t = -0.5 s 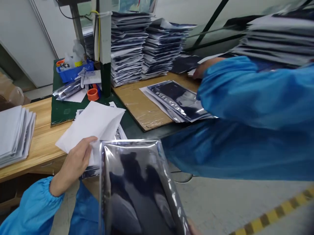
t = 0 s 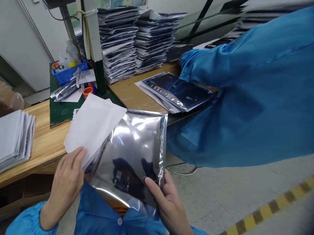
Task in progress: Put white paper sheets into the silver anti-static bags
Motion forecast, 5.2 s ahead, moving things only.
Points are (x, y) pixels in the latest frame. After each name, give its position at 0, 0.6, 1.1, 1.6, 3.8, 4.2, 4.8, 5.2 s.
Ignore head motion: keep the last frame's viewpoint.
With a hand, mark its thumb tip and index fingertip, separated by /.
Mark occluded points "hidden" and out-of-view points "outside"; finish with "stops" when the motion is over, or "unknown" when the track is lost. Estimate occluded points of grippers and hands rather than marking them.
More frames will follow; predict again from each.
white paper sleeve: (93, 127) (81, 142) (49, 159) (68, 199) outside outside stops
silver anti-static bag: (132, 160) (124, 162) (108, 177) (90, 224) hidden hidden hidden hidden
left hand: (79, 166)/(87, 153) (82, 184)/(84, 188) (38, 200)/(50, 188) (60, 211)/(58, 207) outside (47, 154)/(46, 152) (75, 140)/(73, 145) (75, 139)/(74, 145)
right hand: (146, 176)/(146, 162) (134, 177)/(139, 163) outside/(100, 206) (111, 184)/(107, 182) (109, 205)/(108, 201) (143, 183)/(142, 182) (113, 134)/(118, 132) (111, 133)/(120, 137)

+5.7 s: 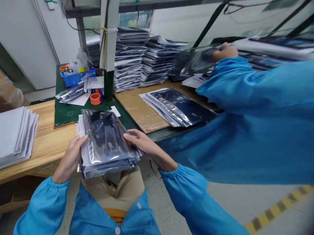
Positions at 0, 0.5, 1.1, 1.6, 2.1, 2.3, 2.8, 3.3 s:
silver anti-static bag: (104, 137) (107, 130) (154, 141) (148, 158) (141, 177) (137, 166) (123, 153) (126, 157)
white paper sleeve: (83, 140) (79, 126) (39, 84) (98, 128) (104, 123) (97, 127) (91, 133) (93, 141)
left hand: (89, 136)/(88, 137) (90, 140)/(87, 139) (59, 116)/(66, 115) (101, 144)/(104, 136) (94, 159)/(106, 152) (94, 156)/(111, 139) (85, 165)/(81, 171) (93, 194)/(92, 201)
right hand: (123, 134)/(126, 134) (125, 140)/(130, 126) (158, 171)/(160, 158) unknown

